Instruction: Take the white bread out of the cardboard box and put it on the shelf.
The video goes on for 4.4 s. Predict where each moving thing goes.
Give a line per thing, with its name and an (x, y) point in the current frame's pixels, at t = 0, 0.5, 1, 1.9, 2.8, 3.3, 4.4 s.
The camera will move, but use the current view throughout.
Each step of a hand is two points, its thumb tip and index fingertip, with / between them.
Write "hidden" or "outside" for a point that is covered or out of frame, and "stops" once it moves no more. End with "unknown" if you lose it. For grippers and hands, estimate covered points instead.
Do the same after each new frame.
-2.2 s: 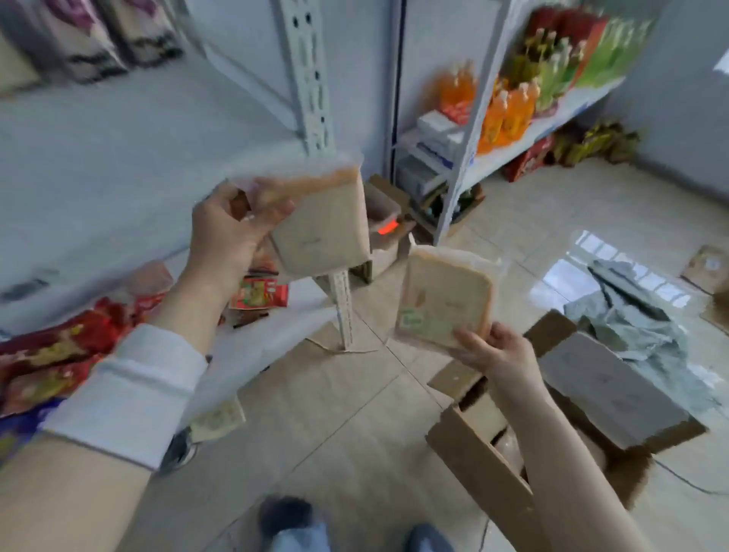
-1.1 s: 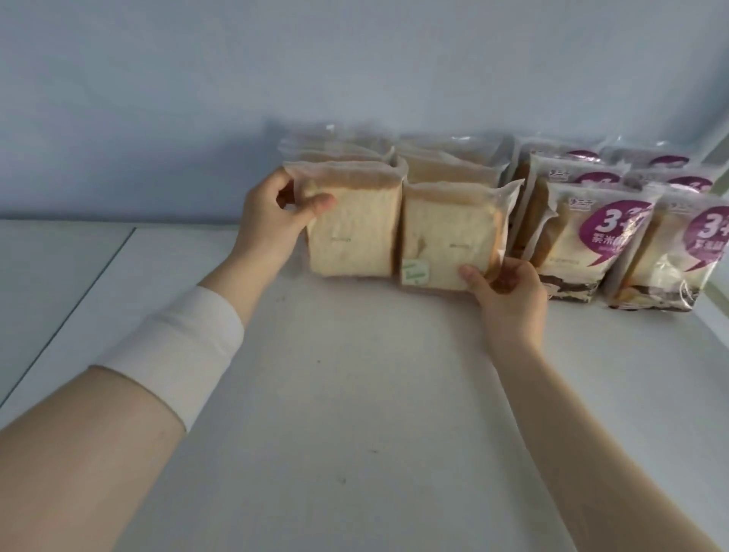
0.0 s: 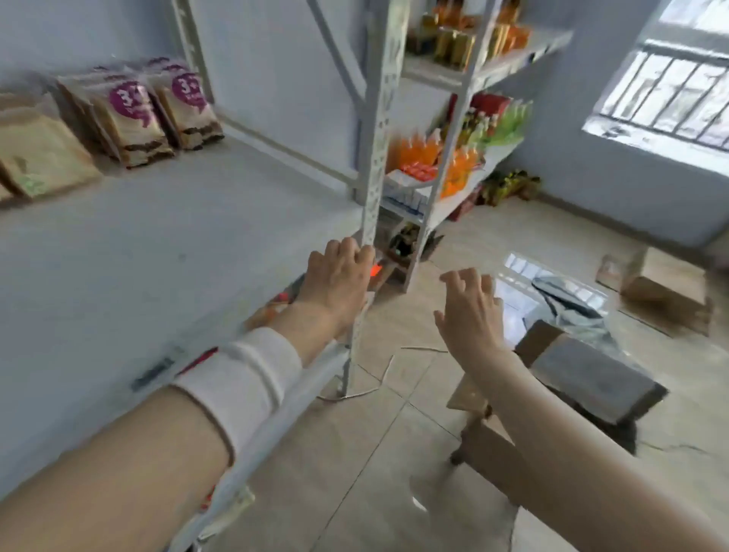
packaged white bread: hidden (518, 392) (518, 392) (556, 391) (183, 240) outside outside
packaged white bread: hidden (549, 413) (549, 413) (594, 433) (326, 255) (98, 179) (53, 154)
left hand: (364, 284)/(365, 253) (566, 424)/(570, 402) (533, 402)/(521, 378) (545, 389)/(544, 382) (130, 227)/(111, 231) outside (214, 235)/(217, 206)
right hand: (443, 306)/(444, 274) (680, 494)/(675, 471) (563, 437)/(576, 435) (588, 442)/(594, 453) (342, 277)/(351, 281) (103, 188)/(116, 179) (313, 246)/(310, 211)

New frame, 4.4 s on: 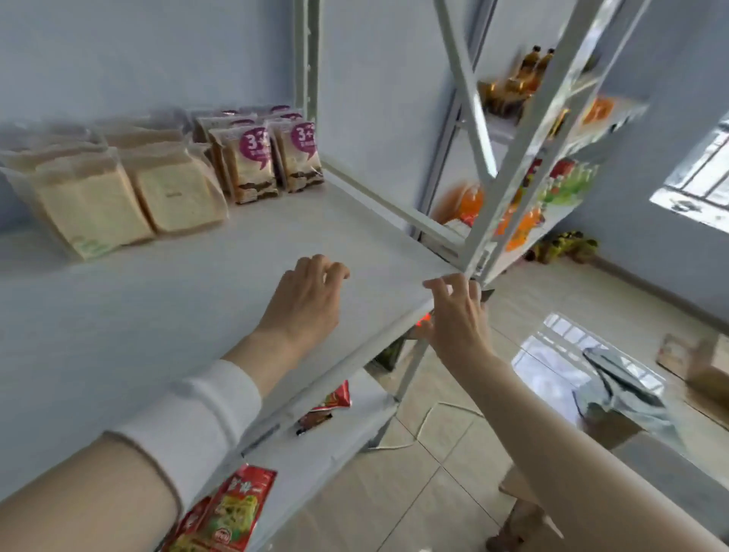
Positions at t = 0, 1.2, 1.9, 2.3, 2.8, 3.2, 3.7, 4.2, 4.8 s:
packaged white bread: (574, 538) (574, 538) (582, 540) (629, 528) (585, 446) (311, 343) (121, 215) (120, 218) (112, 218)
packaged white bread: outside outside outside outside (677, 472) (444, 330) (217, 202) (207, 204) (210, 211)
left hand: (337, 295)/(342, 265) (583, 529)/(569, 490) (595, 532)/(590, 517) (637, 521)/(628, 504) (577, 419)/(561, 416) (286, 305)/(273, 302) (84, 195)/(51, 188) (91, 200)/(38, 186) (395, 311)/(401, 282)
right hand: (426, 317)/(428, 280) outside outside outside (692, 490)/(684, 490) (459, 352)/(458, 352) (236, 225)/(240, 220) (220, 222)/(240, 214) (474, 337)/(477, 303)

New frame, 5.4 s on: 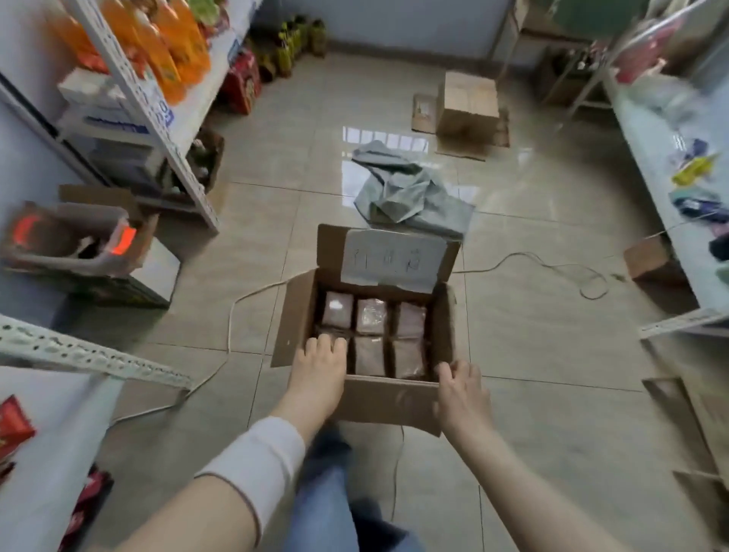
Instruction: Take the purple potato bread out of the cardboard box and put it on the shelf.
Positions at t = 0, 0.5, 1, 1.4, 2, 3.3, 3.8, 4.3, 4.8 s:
packaged purple potato bread: (371, 315) (371, 315) (379, 316) (387, 300) outside hidden hidden hidden hidden
packaged purple potato bread: (409, 359) (409, 359) (405, 357) (416, 341) (153, 390) hidden hidden hidden hidden
left hand: (333, 372)/(337, 344) (375, 328)/(364, 313) (377, 309)/(360, 300) (382, 308)/(373, 299) outside unknown
right hand: (443, 397)/(439, 371) (407, 360)/(432, 348) (410, 362)/(427, 354) (414, 348)/(425, 349) (209, 382)/(215, 366) unknown

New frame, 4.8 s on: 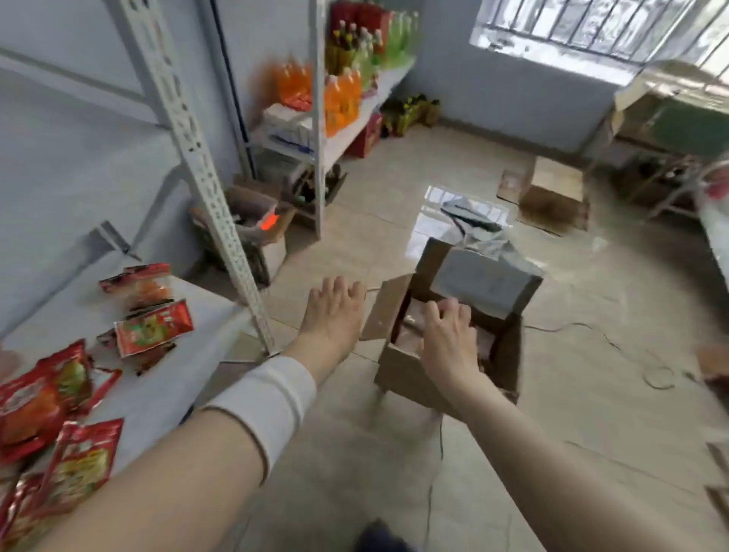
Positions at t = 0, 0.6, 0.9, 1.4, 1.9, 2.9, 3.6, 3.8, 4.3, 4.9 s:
packaged purple potato bread: (418, 337) (418, 337) (418, 337) (428, 343) (426, 274) hidden hidden hidden hidden hidden
packaged purple potato bread: (442, 362) (442, 362) (442, 362) (455, 359) (470, 299) outside outside stops
left hand: (351, 310)/(356, 289) (428, 338)/(424, 326) (418, 347)/(402, 324) (424, 343)/(414, 333) (413, 277)/(402, 270) unknown
right hand: (432, 335)/(428, 310) (475, 364)/(482, 355) (442, 369)/(456, 371) (456, 364)/(464, 369) (474, 314)/(474, 310) outside outside outside (419, 281)/(428, 256) (484, 343)/(499, 340)

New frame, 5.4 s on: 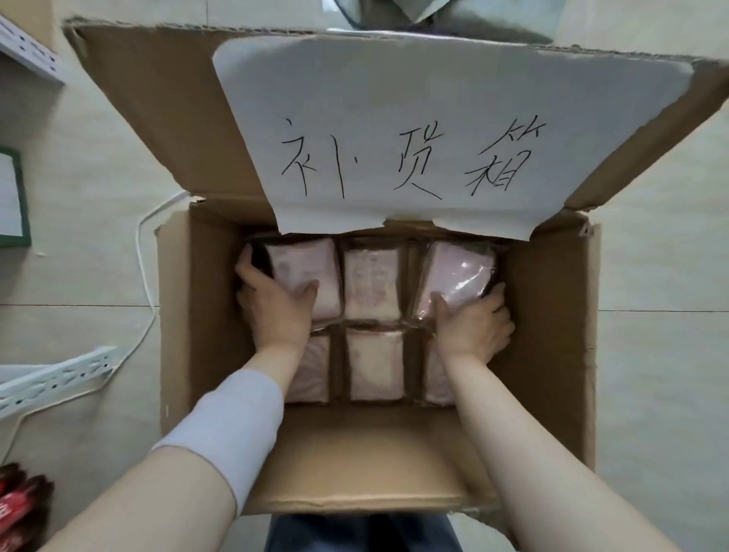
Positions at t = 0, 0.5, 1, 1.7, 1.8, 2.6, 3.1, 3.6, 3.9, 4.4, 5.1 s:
packaged purple potato bread: (305, 277) (306, 315) hidden hidden hidden hidden hidden hidden hidden hidden hidden
packaged purple potato bread: (456, 280) (450, 334) hidden hidden hidden hidden hidden hidden hidden hidden hidden
packaged purple potato bread: (371, 283) (371, 283) (371, 283) (371, 283) (371, 283) (371, 283) (371, 283) (371, 283) (371, 283) (391, 285) hidden
packaged purple potato bread: (436, 373) (436, 373) (436, 373) (436, 373) (436, 373) (436, 373) (436, 373) (436, 373) (436, 373) (435, 369) (435, 482)
left hand: (313, 281)/(252, 250) (304, 308)/(272, 287) unknown
right hand: (437, 294)/(502, 288) (440, 349)/(461, 343) unknown

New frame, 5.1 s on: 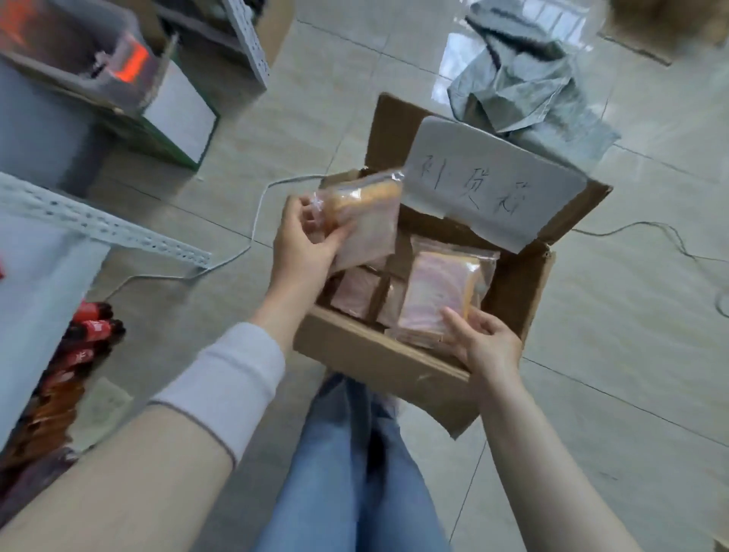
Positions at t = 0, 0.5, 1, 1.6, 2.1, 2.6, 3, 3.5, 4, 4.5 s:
packaged purple potato bread: (391, 303) (391, 303) (391, 303) (391, 303) (391, 303) (391, 303) (391, 303) (402, 309) (402, 293) outside
packaged purple potato bread: (464, 284) (464, 284) (464, 284) (464, 284) (464, 284) (464, 284) (464, 284) (463, 280) (468, 282) (322, 296)

